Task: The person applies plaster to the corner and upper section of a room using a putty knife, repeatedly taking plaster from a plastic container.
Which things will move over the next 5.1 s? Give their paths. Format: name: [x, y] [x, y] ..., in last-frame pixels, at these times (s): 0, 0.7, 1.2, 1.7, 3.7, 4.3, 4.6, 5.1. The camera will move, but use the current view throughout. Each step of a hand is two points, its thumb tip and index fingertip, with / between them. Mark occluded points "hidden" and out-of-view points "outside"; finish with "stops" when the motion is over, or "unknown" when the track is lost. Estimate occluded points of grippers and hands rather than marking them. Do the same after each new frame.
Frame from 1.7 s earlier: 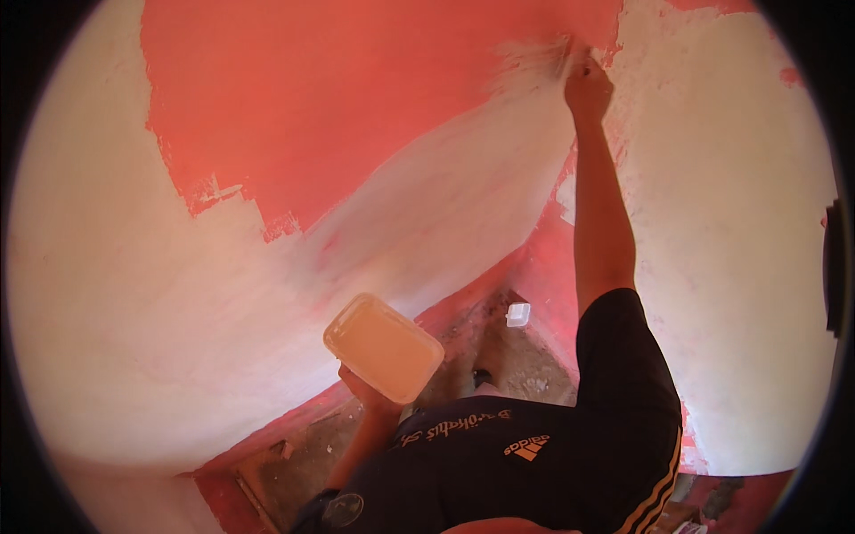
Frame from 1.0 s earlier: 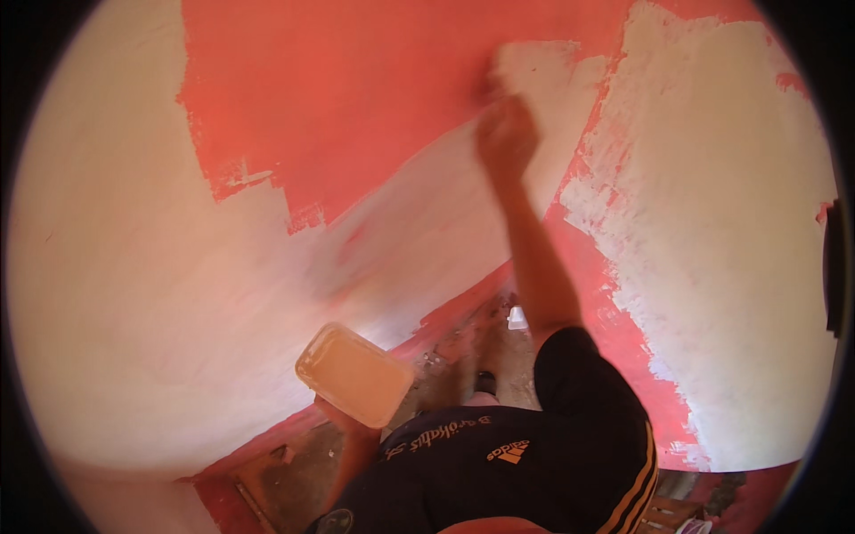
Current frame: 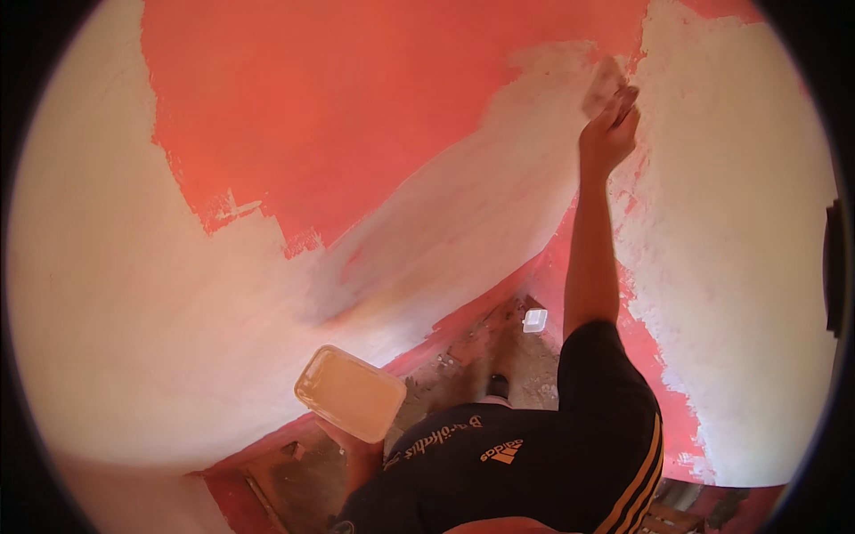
rectangular plastic plaster container: [350, 394] [344, 395] [328, 396] stops
wide putty knife with red grip: [609, 91] [590, 85] [561, 92] [524, 107] [366, 210] [370, 261] [304, 245] [440, 113]
left hand: [341, 397]/[341, 380] [318, 406]/[330, 386] [315, 405]/[317, 390] [303, 416]/[313, 391] [304, 404]/[312, 382] stops
right hand: [614, 105]/[610, 99] [591, 94]/[586, 91] [549, 113]/[546, 100] [515, 136]/[510, 117] [389, 210]/[391, 202] [365, 252]/[361, 244] [341, 258]/[329, 249] [451, 141]/[454, 139]

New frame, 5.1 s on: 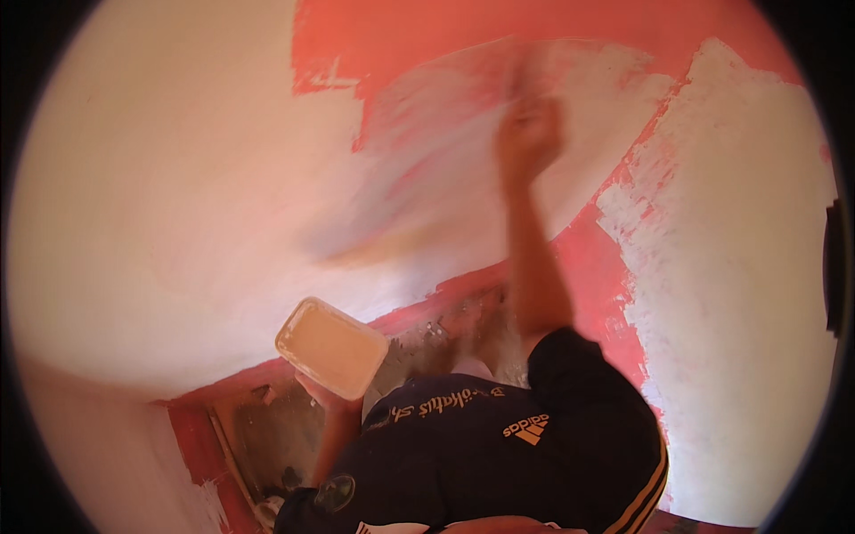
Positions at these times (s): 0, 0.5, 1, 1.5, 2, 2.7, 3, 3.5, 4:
wide putty knife with red grip: [524, 80] [666, 93] [590, 81] [410, 138] [401, 188] [369, 230] [582, 155] [504, 212] [396, 214]
right hand: [529, 108]/[530, 107] [662, 94]/[658, 91] [568, 94]/[571, 87] [442, 170]/[442, 160] [416, 200]/[417, 184] [388, 250]/[383, 240] [566, 178]/[565, 164] [503, 209]/[498, 195] [428, 232]/[420, 229]

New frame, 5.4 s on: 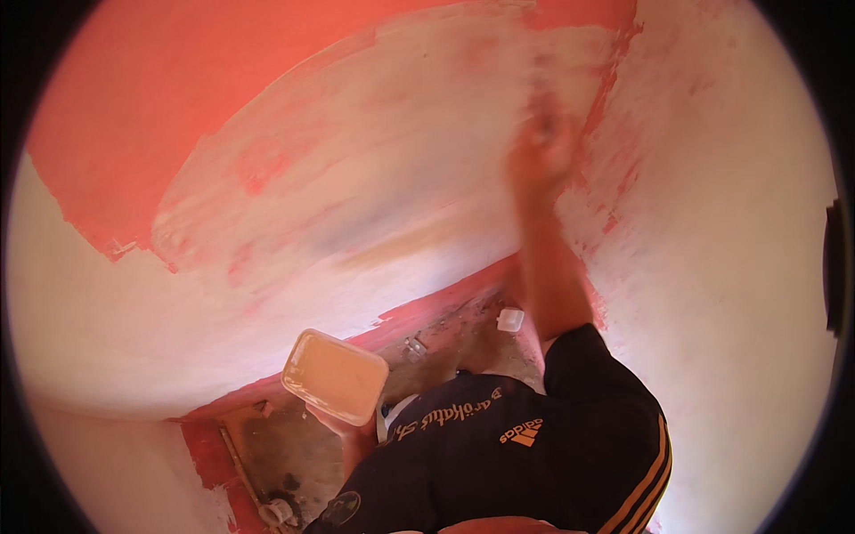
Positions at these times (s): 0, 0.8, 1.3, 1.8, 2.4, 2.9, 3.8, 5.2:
wide putty knife with red grip: [542, 96] [584, 105] [556, 103] [600, 105] [546, 91] [571, 99] [610, 102] [544, 211]
right hand: [523, 116]/[526, 111] [572, 114]/[573, 118] [558, 114]/[558, 105] [577, 117]/[573, 108] [545, 111]/[542, 98] [564, 113]/[566, 96] [587, 116]/[586, 108] [508, 222]/[512, 218]

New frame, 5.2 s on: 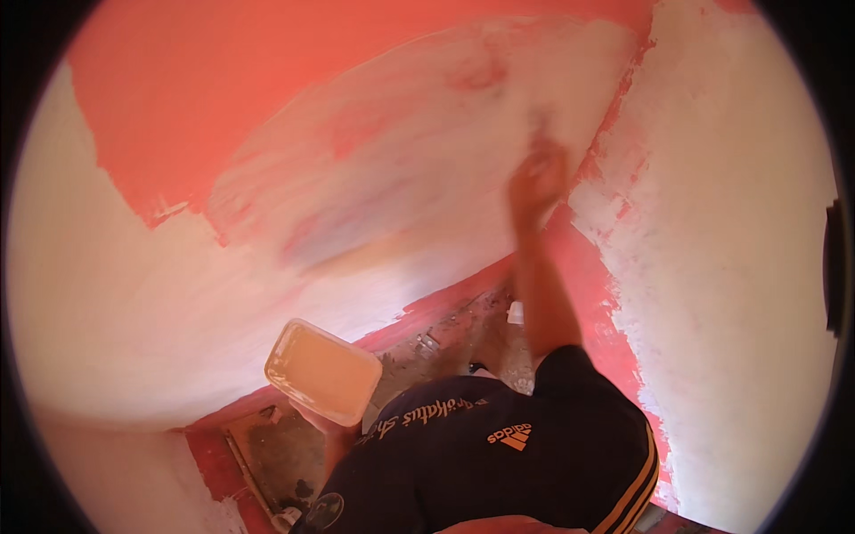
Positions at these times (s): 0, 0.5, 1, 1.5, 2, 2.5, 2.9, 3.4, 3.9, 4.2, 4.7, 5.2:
wide putty knife with red grip: [540, 132] [356, 231] [342, 236] [516, 110] [568, 150] [439, 243] [351, 262] [546, 108] [531, 85] [479, 30] outside outside
right hand: [497, 155]/[500, 149] [394, 240]/[391, 239] [378, 236]/[376, 235] [518, 144]/[518, 142] [551, 172]/[549, 168] [434, 245]/[429, 237] [365, 270]/[358, 256] [537, 130]/[535, 130] [531, 112]/[521, 112] [496, 70]/[495, 70] outside outside

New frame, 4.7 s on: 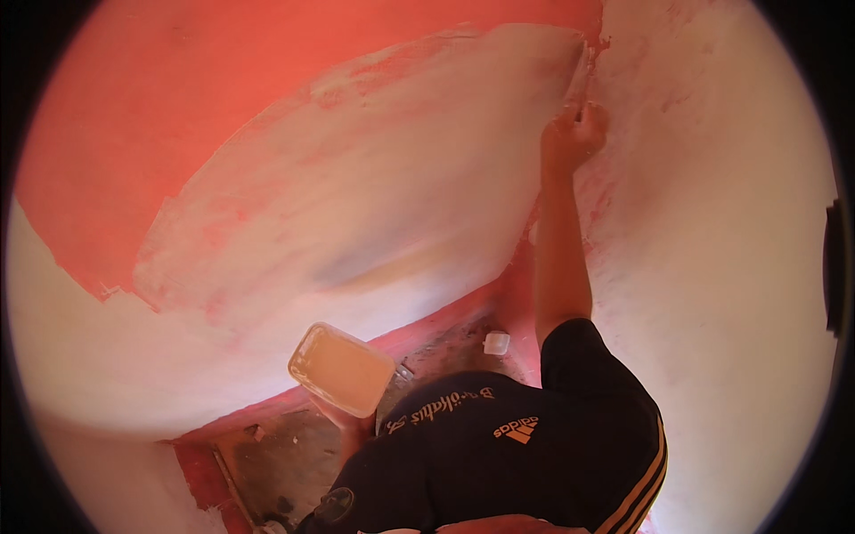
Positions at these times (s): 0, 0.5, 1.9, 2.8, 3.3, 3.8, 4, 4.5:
rectangular plastic plaster container: [342, 370] [344, 372] [336, 372] [340, 370] [340, 363] [335, 359] [337, 358] [346, 336]
wide putty knife with red grip: [580, 80] [563, 124] [452, 186] [415, 303] [368, 381] [369, 383] [370, 397] [358, 394]
left hand: [314, 381]/[328, 360] [316, 382]/[332, 360] [308, 375]/[320, 359] [310, 371]/[327, 353] [309, 361]/[328, 341] [305, 360]/[326, 340] [304, 361]/[328, 338] [316, 339]/[331, 319]
right hand: [567, 108]/[565, 100] [541, 129]/[538, 126] [446, 207]/[447, 205] [429, 318]/[424, 311] [393, 376]/[376, 376] [391, 380]/[377, 380] [390, 393]/[377, 390] [385, 395]/[367, 391]

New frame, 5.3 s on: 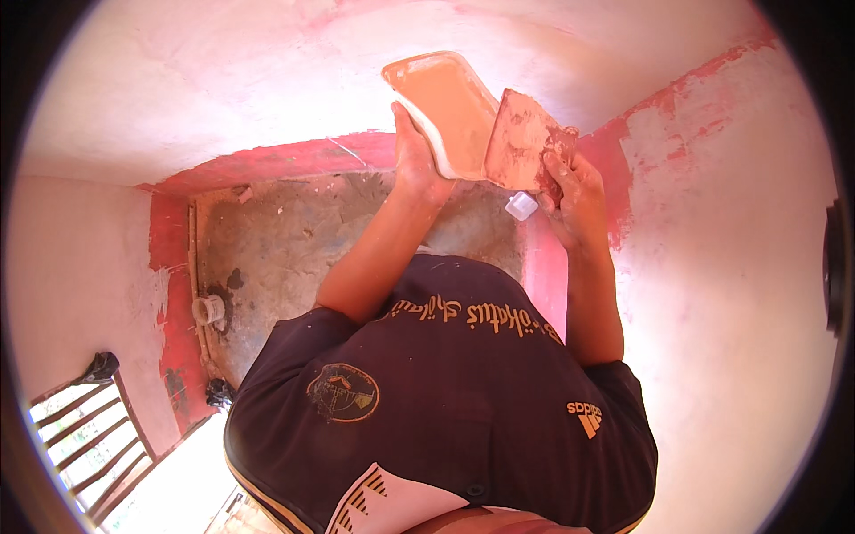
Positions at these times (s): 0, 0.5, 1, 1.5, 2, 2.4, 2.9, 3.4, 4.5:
rectangular plastic plaster container: [445, 115] [446, 99] [449, 94] [453, 89] [447, 90] [421, 117] [467, 155] [456, 161] [369, 170]
wide putty knife with red grip: [528, 144] [523, 160] [532, 177] [553, 141] [565, 161] [539, 130] [569, 191] [535, 223] [742, 105]
right hand: [549, 155]/[542, 158] [547, 161]/[540, 166] [556, 177]/[545, 176] [584, 141]/[565, 134] [591, 162]/[577, 148] [576, 100]/[563, 70] [577, 152]/[552, 129] [546, 185]/[525, 166] [740, 108]/[738, 100]

